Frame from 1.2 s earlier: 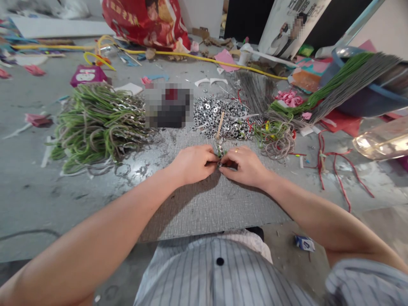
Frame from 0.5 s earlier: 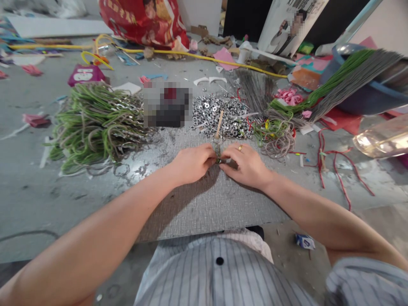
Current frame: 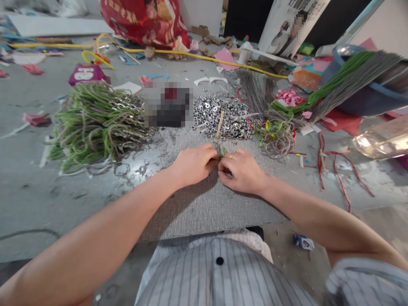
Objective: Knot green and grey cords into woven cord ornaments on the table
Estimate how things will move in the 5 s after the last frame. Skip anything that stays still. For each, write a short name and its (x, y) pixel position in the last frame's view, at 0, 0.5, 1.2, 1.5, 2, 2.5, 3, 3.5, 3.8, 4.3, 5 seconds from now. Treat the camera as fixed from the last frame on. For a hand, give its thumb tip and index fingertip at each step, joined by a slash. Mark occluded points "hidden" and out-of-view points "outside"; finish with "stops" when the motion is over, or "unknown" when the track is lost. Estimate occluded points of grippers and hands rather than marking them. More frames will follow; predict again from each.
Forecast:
left hand: (214, 161)/(214, 164) (219, 171)/(214, 164) (220, 177)/(214, 154) (221, 175)/(209, 150) (224, 167)/(210, 144) (220, 178)/(199, 144) (218, 172)/(206, 141) (217, 168)/(218, 143) (216, 168)/(215, 144) (217, 168)/(210, 148) (218, 170)/(203, 147)
right hand: (220, 170)/(221, 172) (224, 163)/(224, 157) (221, 173)/(222, 148) (221, 172)/(224, 146) (221, 172)/(224, 146) (223, 173)/(237, 141) (227, 160)/(223, 151) (225, 161)/(219, 159) (227, 161)/(221, 163) (228, 161)/(222, 162) (235, 160)/(228, 159)

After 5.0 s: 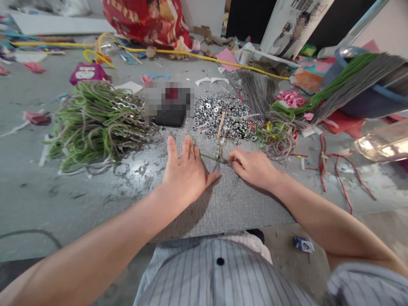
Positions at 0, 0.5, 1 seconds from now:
left hand: (218, 171)/(203, 147) (218, 172)/(223, 147) (216, 174)/(216, 158)
right hand: (236, 161)/(229, 160) (231, 163)/(229, 159) (228, 164)/(224, 160)

